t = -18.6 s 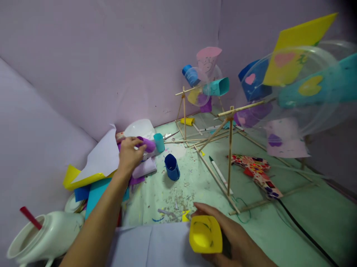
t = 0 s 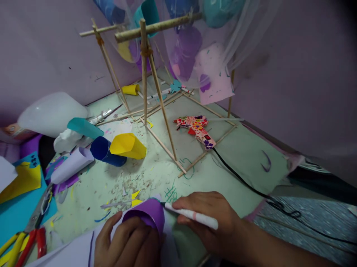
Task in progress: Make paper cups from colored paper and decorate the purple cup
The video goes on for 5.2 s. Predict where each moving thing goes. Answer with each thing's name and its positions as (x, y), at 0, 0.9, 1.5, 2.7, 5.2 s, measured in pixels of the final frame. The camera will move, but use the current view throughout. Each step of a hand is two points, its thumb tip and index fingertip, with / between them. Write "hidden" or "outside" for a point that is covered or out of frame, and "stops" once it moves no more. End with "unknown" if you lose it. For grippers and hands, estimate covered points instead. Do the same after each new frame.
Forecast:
white marker with green tip: (191, 215) (200, 242) outside (208, 232) (137, 182)
left hand: (147, 236)/(157, 234) (153, 231)/(160, 232) (156, 234)/(162, 241) (156, 236)/(163, 245) unknown
right hand: (178, 220)/(172, 216) (188, 242)/(179, 235) outside/(177, 264) (196, 232)/(187, 230) (137, 187)/(139, 189)

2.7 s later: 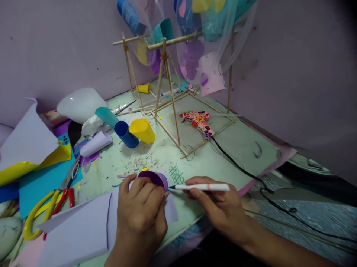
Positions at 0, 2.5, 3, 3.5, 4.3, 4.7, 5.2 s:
purple paper cup: (153, 179) hidden hidden (157, 180) (164, 188) stops
white marker with green tip: (201, 188) (148, 156) (172, 179) (225, 229) (177, 231) (167, 236) (174, 239)
right hand: (192, 187)/(185, 188) (147, 160)/(149, 163) unknown

